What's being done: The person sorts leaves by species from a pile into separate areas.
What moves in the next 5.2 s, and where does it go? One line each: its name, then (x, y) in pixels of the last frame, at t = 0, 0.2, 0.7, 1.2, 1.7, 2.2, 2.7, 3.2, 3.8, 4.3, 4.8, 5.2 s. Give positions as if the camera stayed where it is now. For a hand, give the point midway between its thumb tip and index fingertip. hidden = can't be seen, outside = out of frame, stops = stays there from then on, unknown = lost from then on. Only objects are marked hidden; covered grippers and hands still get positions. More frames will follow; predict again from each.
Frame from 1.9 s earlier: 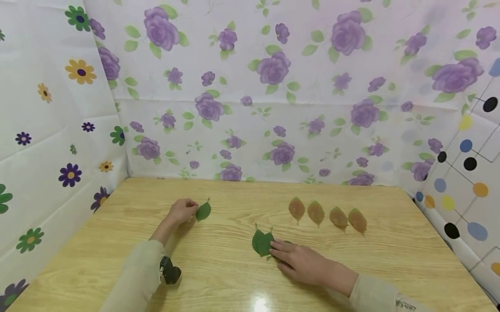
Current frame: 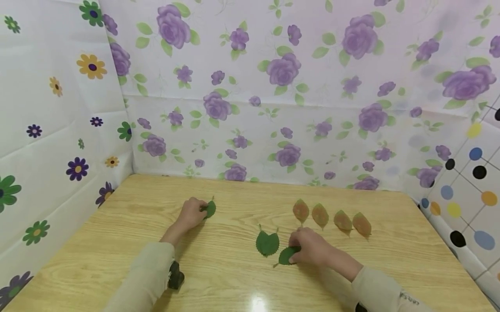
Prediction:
green leaf: (288, 255) (289, 256) (291, 252) (269, 227) (252, 211) (227, 209) (221, 210) stops
right hand: (285, 252) (287, 252) (288, 252) (271, 228) (250, 206) (229, 206) (224, 208) (224, 208) (224, 203) (261, 242) (270, 258) (269, 258)

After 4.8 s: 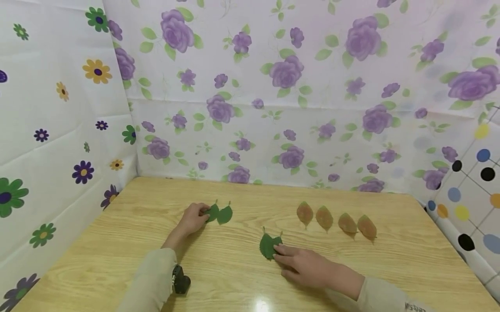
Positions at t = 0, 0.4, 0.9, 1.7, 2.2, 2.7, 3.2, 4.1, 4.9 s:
green leaf: (266, 245) (266, 245) (266, 245) (267, 246) (267, 245) (257, 236) (247, 226) (237, 215) (237, 216)
left hand: (208, 211) (207, 210) (215, 212) (262, 235) (264, 235) (254, 227) (244, 217) (233, 207) (231, 211)
right hand: (274, 261) (273, 261) (273, 261) (273, 263) (273, 263) (273, 263) (273, 263) (271, 252) (271, 243)

